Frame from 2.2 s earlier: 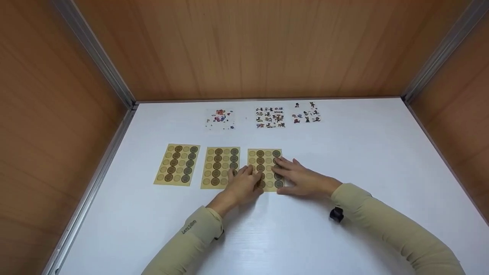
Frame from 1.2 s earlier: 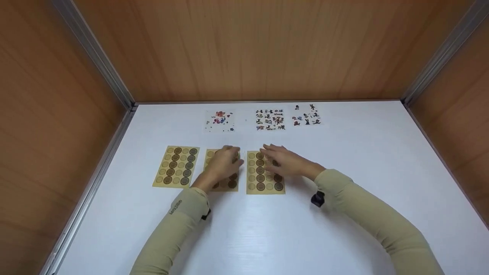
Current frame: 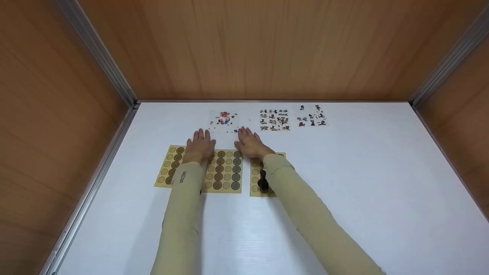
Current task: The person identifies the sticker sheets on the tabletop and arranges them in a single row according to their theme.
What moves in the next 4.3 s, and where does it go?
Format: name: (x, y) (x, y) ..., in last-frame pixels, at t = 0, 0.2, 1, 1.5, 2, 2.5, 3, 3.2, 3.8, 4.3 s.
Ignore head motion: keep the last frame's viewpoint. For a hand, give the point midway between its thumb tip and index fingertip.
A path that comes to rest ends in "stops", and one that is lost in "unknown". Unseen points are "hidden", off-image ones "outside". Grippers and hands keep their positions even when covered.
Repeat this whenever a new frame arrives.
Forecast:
clear sticker sheet with colorful characters and hearts: (224, 121) (224, 121) (226, 126) (226, 131) (228, 131) (228, 130) (232, 131) (235, 130) stops

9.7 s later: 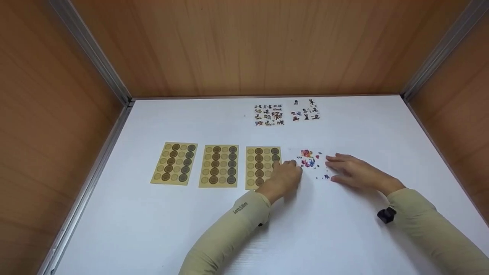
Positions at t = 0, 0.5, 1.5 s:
right hand: (325, 172) (327, 160) unknown

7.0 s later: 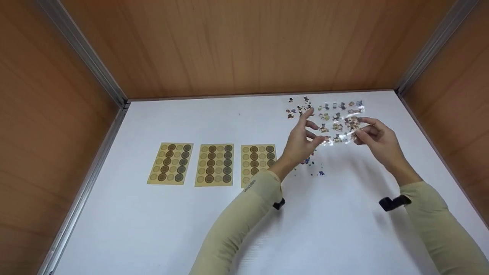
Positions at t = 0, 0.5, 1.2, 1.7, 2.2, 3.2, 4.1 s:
clear sticker sheet with dense rows of cartoon figures: (340, 122) (355, 152) (348, 163) (347, 162) (346, 161) (340, 157) (340, 157)
left hand: (316, 124) (339, 164) (333, 174) (331, 174) (330, 173) (331, 175) (290, 140)
right hand: (353, 127) (369, 153) (362, 163) (355, 168) unknown

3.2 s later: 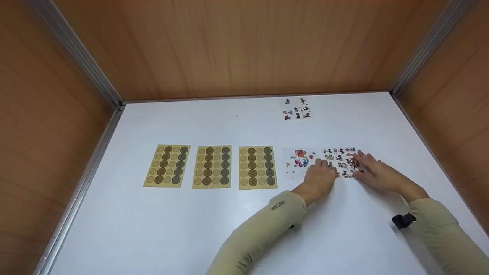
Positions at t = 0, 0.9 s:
left hand: (327, 176) (286, 142)
right hand: (351, 164) (310, 124)

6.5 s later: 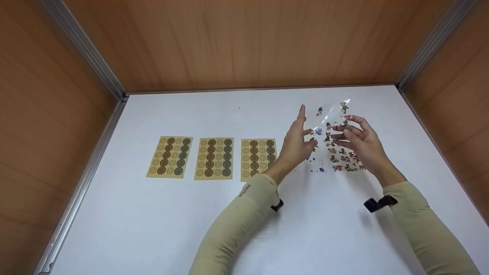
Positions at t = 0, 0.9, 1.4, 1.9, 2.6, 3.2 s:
clear sticker sheet with sparse cartoon figures: (330, 127) (378, 145) (395, 159) (390, 158) stops
left hand: (306, 124) (361, 158) (376, 175) (375, 173) stops
right hand: (341, 125) (393, 143) (403, 158) (399, 157) (381, 161) (380, 161)

